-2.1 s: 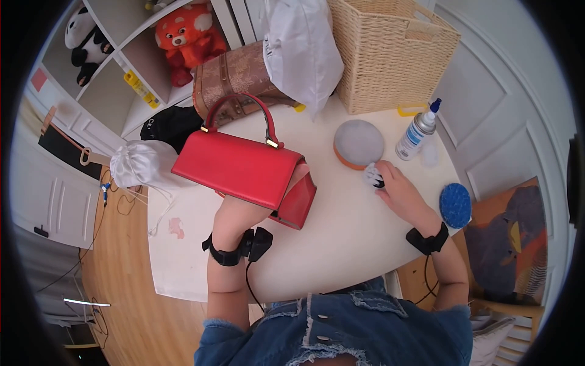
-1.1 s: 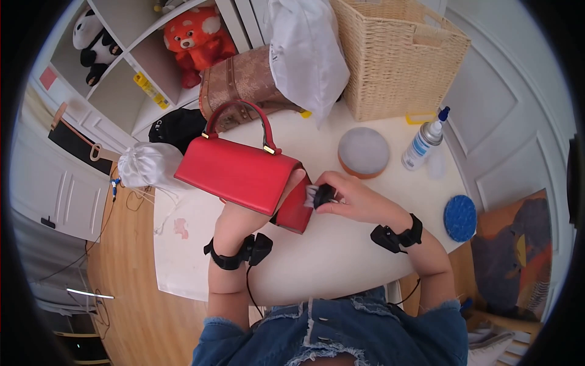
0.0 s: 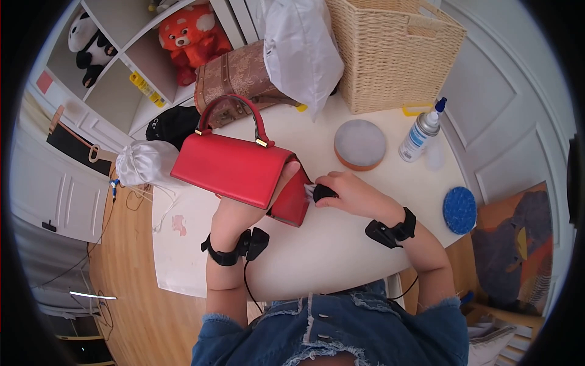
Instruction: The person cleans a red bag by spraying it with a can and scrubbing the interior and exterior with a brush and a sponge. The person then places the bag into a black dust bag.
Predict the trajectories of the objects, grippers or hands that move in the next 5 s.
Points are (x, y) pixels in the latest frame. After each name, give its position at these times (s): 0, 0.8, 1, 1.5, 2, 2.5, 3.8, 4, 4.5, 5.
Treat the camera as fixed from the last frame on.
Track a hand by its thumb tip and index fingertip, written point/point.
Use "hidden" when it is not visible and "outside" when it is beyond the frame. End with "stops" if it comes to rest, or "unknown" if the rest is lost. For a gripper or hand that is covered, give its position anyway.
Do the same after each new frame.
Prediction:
small black brush with white bristles: (319, 193) (302, 210) (294, 211) (302, 184) (306, 195) (311, 204) (316, 189) (306, 206) (300, 212) (293, 209)
right hand: (320, 206)/(317, 185) (308, 228)/(303, 204) (301, 230)/(296, 202) (303, 205)/(299, 168) (309, 212)/(305, 185) (319, 219)/(314, 202) (316, 208)/(320, 191) (306, 222)/(311, 202) (301, 225)/(309, 207) (296, 224)/(289, 192)

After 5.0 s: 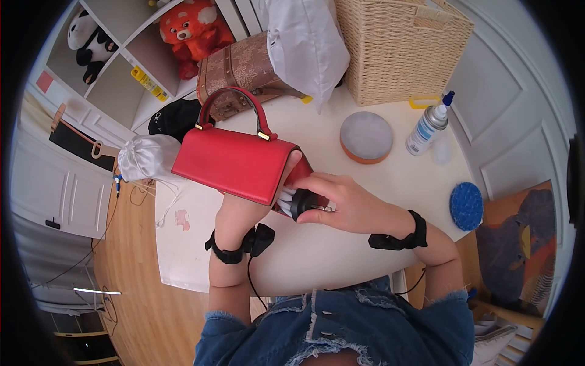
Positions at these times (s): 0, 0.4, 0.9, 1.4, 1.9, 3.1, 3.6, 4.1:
small black brush with white bristles: (298, 203) (309, 171) (330, 198) (380, 179) hidden hidden hidden hidden
round orange and grey sponge: (367, 137) (367, 137) (367, 137) (367, 137) (363, 138) (331, 187) (320, 182) (315, 182)
right hand: (302, 220)/(294, 186) (312, 178)/(310, 157) (331, 210)/(329, 195) (386, 190)/(383, 173) (369, 170)/(366, 140) (353, 179)/(343, 161) (343, 180)/(340, 159) (341, 173)/(330, 155)

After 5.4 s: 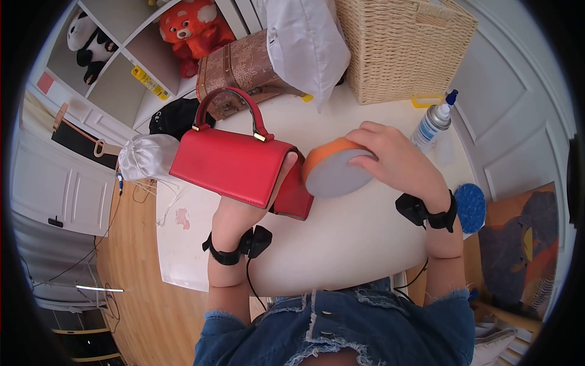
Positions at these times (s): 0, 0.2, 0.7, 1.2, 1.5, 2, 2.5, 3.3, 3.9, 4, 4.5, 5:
round orange and grey sponge: (338, 168) (331, 173) (334, 182) (336, 167) (338, 155) (338, 174) (335, 174) (334, 167) (326, 188) (323, 188) (325, 187) (342, 192)
left hand: (294, 170)/(282, 154) (294, 168)/(284, 154) (294, 163)/(290, 148) (287, 178)/(285, 157) (286, 178)/(284, 154) (297, 170)/(289, 154) (297, 170)/(289, 154) (293, 173)/(288, 155) (295, 173)/(286, 157) (293, 172)/(289, 156) (295, 175)/(289, 156) (283, 181)/(276, 173)
right hand: (356, 162)/(352, 143) (357, 161)/(353, 146) (351, 168)/(350, 160) (354, 161)/(349, 141) (359, 151)/(350, 133) (356, 165)/(347, 159) (355, 167)/(342, 158) (337, 188)/(337, 183) (328, 219)/(328, 212) (323, 230)/(321, 225) (328, 211)/(326, 207) (337, 216)/(339, 214)

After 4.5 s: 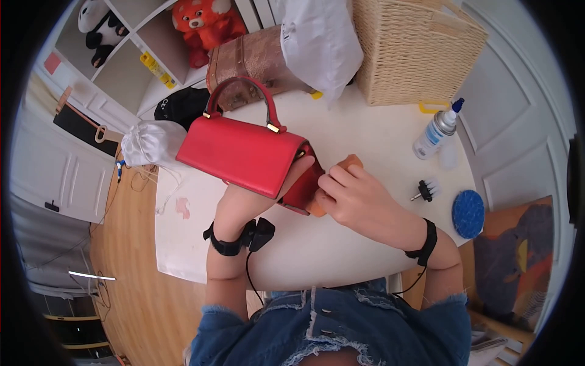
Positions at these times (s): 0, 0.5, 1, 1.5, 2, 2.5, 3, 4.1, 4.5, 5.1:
red leather handbag: (252, 157) (261, 157) (253, 155) (239, 155) (227, 157) (222, 163) (228, 160) (253, 158) (259, 167) (262, 163)
round orange and grey sponge: (335, 181) (347, 187) (343, 184) (323, 192) (310, 201) (311, 205) (360, 152) (374, 155) stops
left hand: (307, 168)/(302, 148) (293, 173)/(287, 164) (289, 169)/(281, 164) (283, 169)/(281, 160) (279, 170)/(278, 161) (275, 179)/(275, 169) (281, 175)/(283, 163) (231, 176)/(219, 168) (270, 236)/(258, 228) (284, 231)/(268, 225)
right hand: (336, 206)/(334, 202) (343, 211)/(346, 210) (345, 215)/(341, 209) (332, 218)/(322, 212) (325, 222)/(311, 214) (327, 219)/(313, 211) (379, 153)/(382, 136) (309, 119)/(305, 118) (303, 72)/(295, 76) (281, 72)/(273, 75)

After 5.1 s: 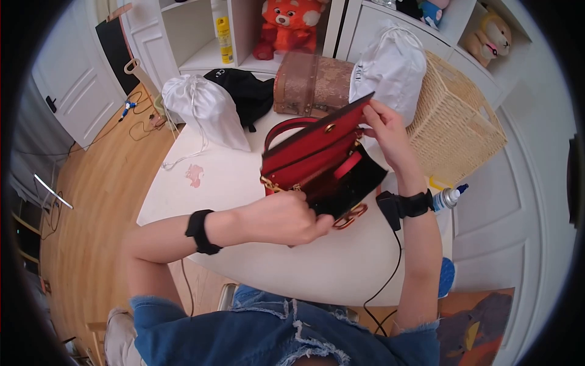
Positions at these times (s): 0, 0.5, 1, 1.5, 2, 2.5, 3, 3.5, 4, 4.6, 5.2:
red leather handbag: (322, 169) (319, 158) (327, 157) (334, 153) (338, 147) (345, 147) (346, 146) (344, 149) (344, 148) (346, 150) (349, 149)
silver and blue spray can: (444, 199) (444, 199) (444, 199) (437, 206) (408, 224) (363, 240) (360, 239) (438, 204) (435, 189) stops
left hand: (316, 231)/(306, 221) (353, 200)/(332, 180) (350, 211)/(336, 207) (354, 189)/(341, 187) (375, 189)/(358, 189) (379, 194)/(364, 190) (383, 195)/(364, 191) (387, 192)/(365, 192) (382, 192)/(363, 192) (384, 193)/(367, 194) (347, 193)/(344, 193)
right hand: (364, 109)/(353, 107) (358, 177)/(353, 163) (360, 205)/(359, 189) (445, 191)/(470, 183) (403, 217)/(438, 195) (351, 230)/(370, 207) (349, 234)/(364, 211) (433, 192)/(464, 170) (433, 177)/(455, 164) (387, 208)/(391, 180) (374, 203)/(382, 185)

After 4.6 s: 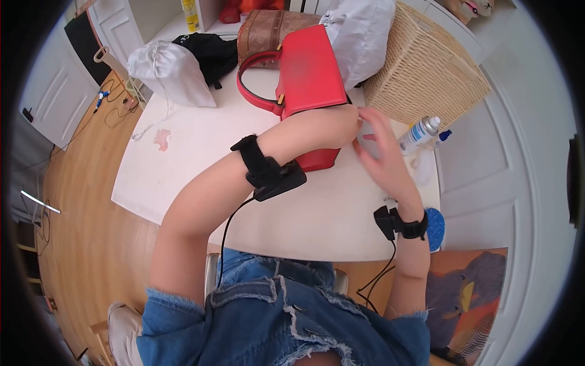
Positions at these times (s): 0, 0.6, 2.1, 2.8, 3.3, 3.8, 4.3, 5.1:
red leather handbag: (310, 86) (312, 83) (313, 72) (315, 74) stops
small black brush with white bristles: (401, 192) (401, 192) (319, 146) (309, 153) (303, 158) (320, 157) (326, 159) (325, 162)
left hand: (357, 129)/(338, 132) (314, 129)/(311, 130) (331, 126)/(327, 123) (333, 122)/(324, 119) (341, 121)/(324, 121) (337, 120)/(323, 120) (341, 121)/(325, 121) (322, 125)/(320, 122)
right hand: (361, 144)/(362, 112) (346, 141)/(353, 120) (325, 155)/(324, 149) (308, 177)/(299, 165) (311, 172)/(304, 162) (325, 172)/(319, 162) (329, 172)/(323, 160) (304, 183)/(298, 177)

